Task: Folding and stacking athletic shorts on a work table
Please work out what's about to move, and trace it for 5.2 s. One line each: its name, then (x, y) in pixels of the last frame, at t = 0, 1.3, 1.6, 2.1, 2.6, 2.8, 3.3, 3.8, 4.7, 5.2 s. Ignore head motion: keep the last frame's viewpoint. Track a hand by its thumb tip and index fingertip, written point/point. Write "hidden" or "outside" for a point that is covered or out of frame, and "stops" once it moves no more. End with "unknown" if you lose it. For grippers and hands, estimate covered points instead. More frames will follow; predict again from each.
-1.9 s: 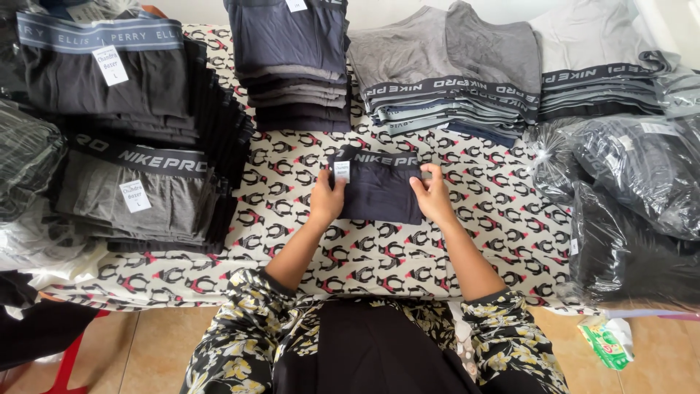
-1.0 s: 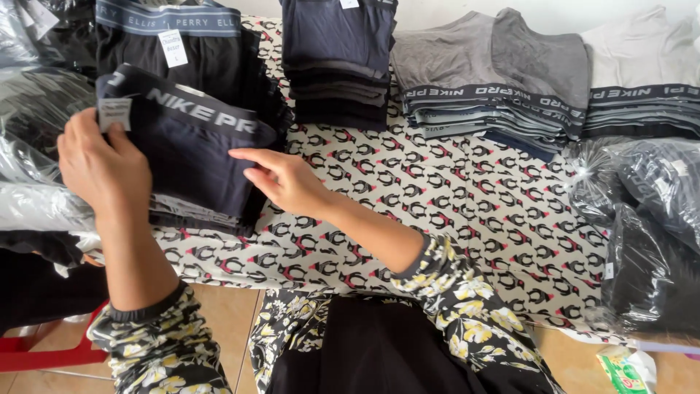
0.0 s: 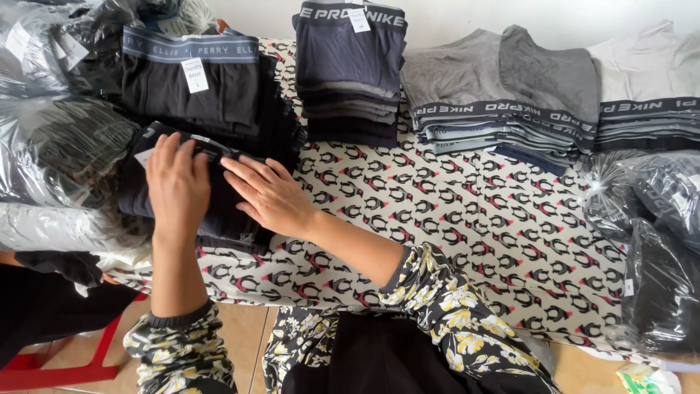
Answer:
navy Nike Pro shorts: (202, 188) (203, 192) (187, 184) stops
gray Nike Pro shorts: (501, 80) (501, 80) (501, 80) (501, 80) (508, 76) (503, 87) (488, 116) (482, 138) (452, 210) (449, 223)
left hand: (202, 155)/(190, 141) (219, 155)/(180, 136) (322, 155)/(307, 118) (406, 130)/(415, 112) (419, 125)/(426, 120) (429, 143)/(436, 139) (399, 168)/(406, 168) (368, 182)/(374, 182) (332, 253)/(334, 258) (334, 283)/(332, 281)
right hand: (234, 201)/(221, 171) (269, 206)/(256, 172) (374, 164)/(371, 147) (486, 141)/(510, 111) (489, 135)/(516, 110) (480, 136)/(510, 106) (523, 150)/(521, 129) (523, 181)/(514, 172) (540, 278)/(502, 260) (517, 304)/(498, 276)

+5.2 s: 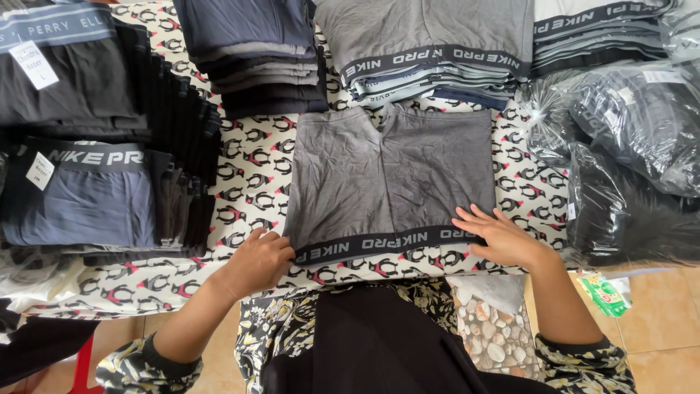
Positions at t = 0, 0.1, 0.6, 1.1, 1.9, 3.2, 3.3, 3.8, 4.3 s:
left hand: (289, 262)/(286, 262) (306, 257)/(292, 256) (322, 160)/(301, 159) (299, 138)/(298, 142) (263, 151)/(277, 127) (386, 152)/(378, 136) (396, 179)/(389, 157) (396, 190)/(388, 161) (396, 191)/(388, 161)
right hand: (471, 247)/(451, 223) (462, 245)/(458, 230) (403, 138)/(396, 126) (383, 148)/(386, 126) unknown

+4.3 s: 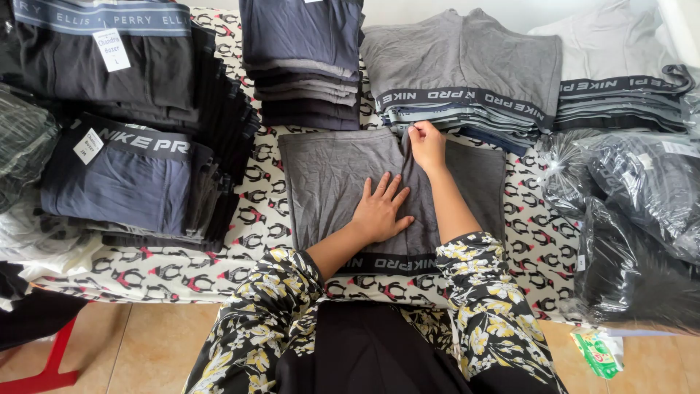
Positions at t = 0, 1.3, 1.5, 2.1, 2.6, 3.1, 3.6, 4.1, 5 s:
gray Nike Pro shorts: (398, 200) (399, 201) (401, 201) (401, 201) (400, 202) (400, 202) (400, 202) (397, 201) (368, 200)
left hand: (412, 221)/(407, 190) (416, 226)/(408, 189) (418, 231)/(410, 190) (418, 241)/(410, 189) (412, 260)/(420, 226) (410, 221)/(410, 200) (337, 192)/(326, 169) (415, 239)/(415, 206) (408, 246)/(413, 213)
right hand: (411, 129)/(415, 125) (498, 159)/(515, 153) (491, 186)/(513, 169) (498, 235)/(502, 221) (468, 247)/(480, 227) (469, 247)/(481, 227) (468, 248)/(480, 228) (499, 204)/(513, 199) (392, 182)/(396, 160)

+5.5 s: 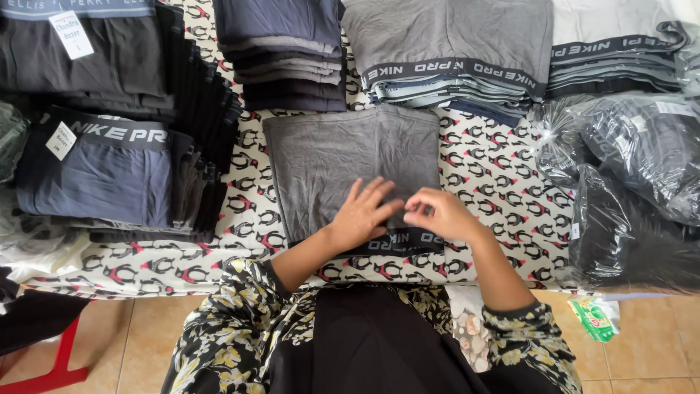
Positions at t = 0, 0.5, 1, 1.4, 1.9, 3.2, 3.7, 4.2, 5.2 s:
left hand: (382, 233)/(401, 203) (396, 233)/(391, 225) (388, 242)/(389, 234) (393, 253)/(393, 234) (390, 251)/(394, 233) (389, 259)/(401, 239) (391, 259)/(400, 239) (394, 257)/(402, 239) (289, 172)/(284, 155)
right hand: (404, 220)/(408, 210) (424, 232)/(421, 223) (432, 244)/(430, 240) (402, 176)/(400, 170) (385, 122)/(385, 117) (415, 115)/(432, 108) (422, 108)/(427, 106) (398, 150)/(408, 126) (358, 214)/(360, 181)

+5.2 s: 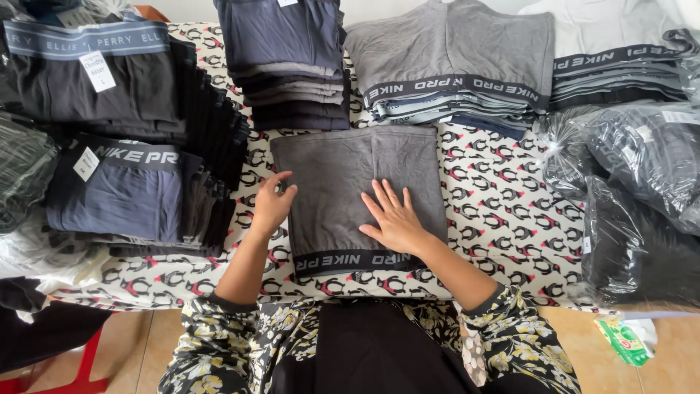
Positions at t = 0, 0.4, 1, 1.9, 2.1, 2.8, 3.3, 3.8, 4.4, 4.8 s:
gray Nike Pro shorts: (363, 200) (379, 197) (399, 193) stops
left hand: (295, 189)/(291, 173) (343, 157)/(350, 141) (403, 167)/(409, 155) (420, 176)/(423, 160) (421, 187)/(425, 166) (382, 253)/(392, 244) (378, 258)/(385, 243) (411, 269)/(420, 243) stops
right hand: (361, 230)/(364, 197) (363, 229)/(363, 197) (412, 237)/(400, 220) (430, 247)/(422, 222) (426, 246)/(419, 223) (420, 247)/(413, 227) (416, 253)/(409, 230) (420, 146)/(430, 143) (423, 140)/(435, 124) (364, 177)/(356, 160)

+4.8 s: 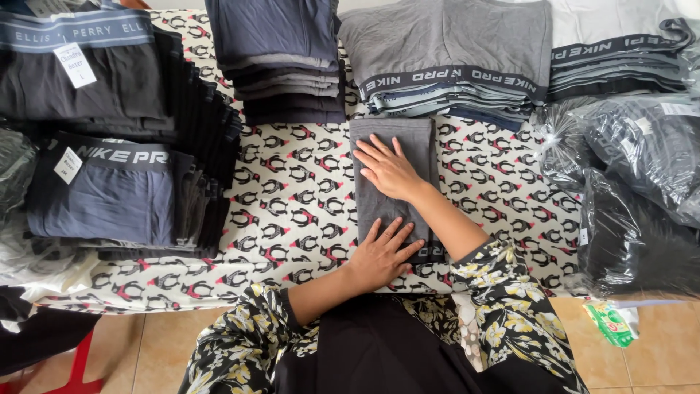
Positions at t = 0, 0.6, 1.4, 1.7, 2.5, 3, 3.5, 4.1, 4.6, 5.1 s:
gray Nike Pro shorts: (396, 190) (396, 190) (396, 190) (396, 190) (396, 190) (398, 188) (398, 189) (400, 189) (392, 208) (390, 204)
left hand: (411, 266)/(424, 242) (410, 266)/(423, 242) (410, 265)/(423, 241) (410, 265)/(423, 241) (364, 271)/(385, 239) (372, 269)/(384, 241) (375, 263)/(394, 245) (370, 254)/(387, 244) (385, 245)/(365, 258) (370, 178)/(365, 175)
right hand: (363, 171)/(354, 153) (359, 158)/(363, 132) (405, 172)/(410, 144) (401, 201)/(408, 176) (419, 233)/(417, 210) (408, 273)/(413, 237) (407, 260)/(408, 240) (404, 262)/(409, 239) (415, 270)/(424, 260) (405, 203)/(401, 184)

